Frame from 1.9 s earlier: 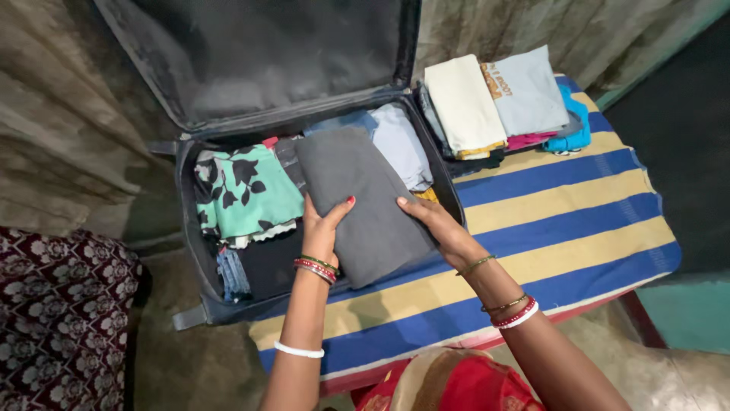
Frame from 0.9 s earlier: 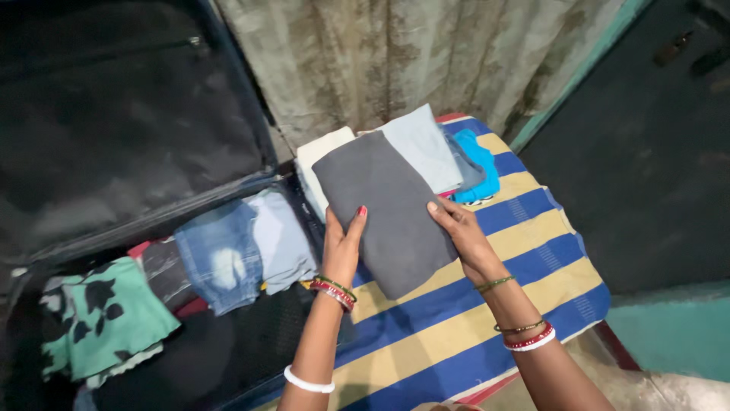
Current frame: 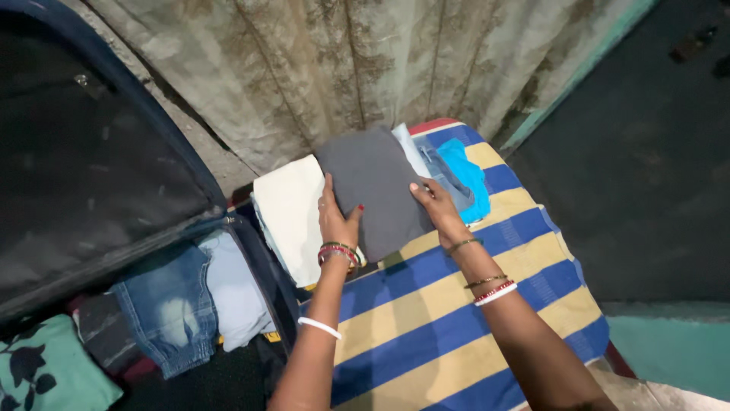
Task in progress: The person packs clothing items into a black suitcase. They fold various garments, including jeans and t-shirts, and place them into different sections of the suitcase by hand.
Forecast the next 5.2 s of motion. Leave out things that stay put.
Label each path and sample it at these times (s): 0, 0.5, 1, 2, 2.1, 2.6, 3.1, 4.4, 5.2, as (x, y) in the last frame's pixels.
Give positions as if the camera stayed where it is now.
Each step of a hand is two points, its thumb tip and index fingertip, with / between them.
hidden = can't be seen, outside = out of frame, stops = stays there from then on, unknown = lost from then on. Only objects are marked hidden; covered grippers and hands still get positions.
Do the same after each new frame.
left hand: (361, 208)/(325, 170) (367, 211)/(340, 175) (383, 224)/(344, 161) (378, 223)/(352, 162) (382, 222)/(353, 164) (366, 246)/(329, 192) (354, 242)/(323, 200) (205, 404)/(195, 378) (208, 398)/(190, 373)
right hand: (411, 186)/(410, 180) (415, 183)/(418, 179) (364, 186)/(356, 157) (364, 191)/(358, 161) (361, 190)/(355, 160) (346, 214)/(336, 183) (345, 219)/(338, 188) (207, 392)/(181, 379) (189, 376)/(175, 350)

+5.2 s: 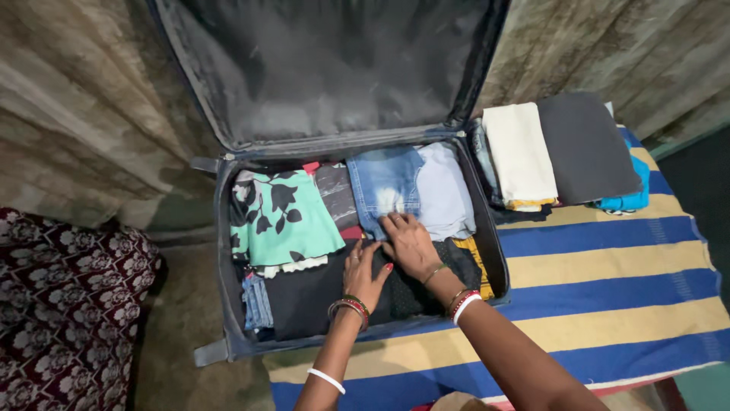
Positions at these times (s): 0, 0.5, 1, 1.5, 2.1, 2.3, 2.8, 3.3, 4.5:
faded blue denim jeans: (384, 188) (383, 188) (375, 220) (413, 246) (375, 236) (367, 241) (355, 243) (364, 250) (365, 243)
left hand: (390, 267)/(377, 242) (381, 264)/(366, 239) (375, 260)/(332, 219) (366, 264)/(360, 249) (323, 238)/(313, 222) (295, 246)/(285, 225) (291, 246)/(278, 225) (280, 283)/(286, 270) (272, 248)/(271, 240)
right hand: (384, 242)/(383, 216) (392, 232)/(385, 213) (379, 259)/(370, 232) (455, 237)/(434, 217) (461, 215)/(457, 209) (451, 216)/(457, 196) (428, 211)/(420, 192) (455, 227)/(447, 211) (460, 221)/(458, 209)

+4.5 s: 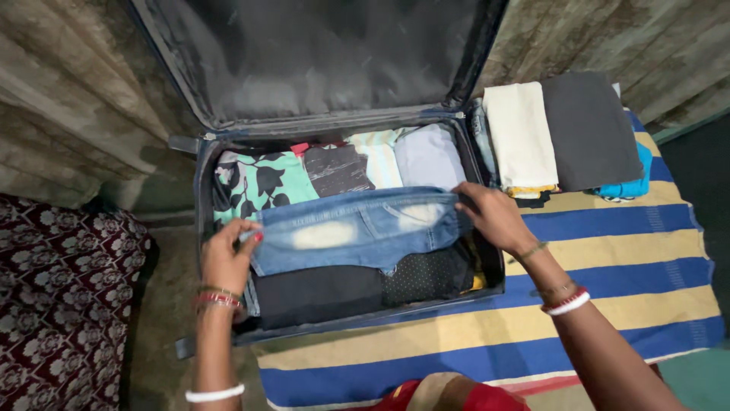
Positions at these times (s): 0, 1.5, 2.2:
faded blue denim jeans: (357, 231) (379, 241) (402, 236)
left hand: (258, 237)/(256, 228) (309, 221)/(299, 213) (439, 229)/(435, 226)
right hand: (458, 207)/(456, 194) (443, 231)/(444, 211) (444, 223)/(459, 207)

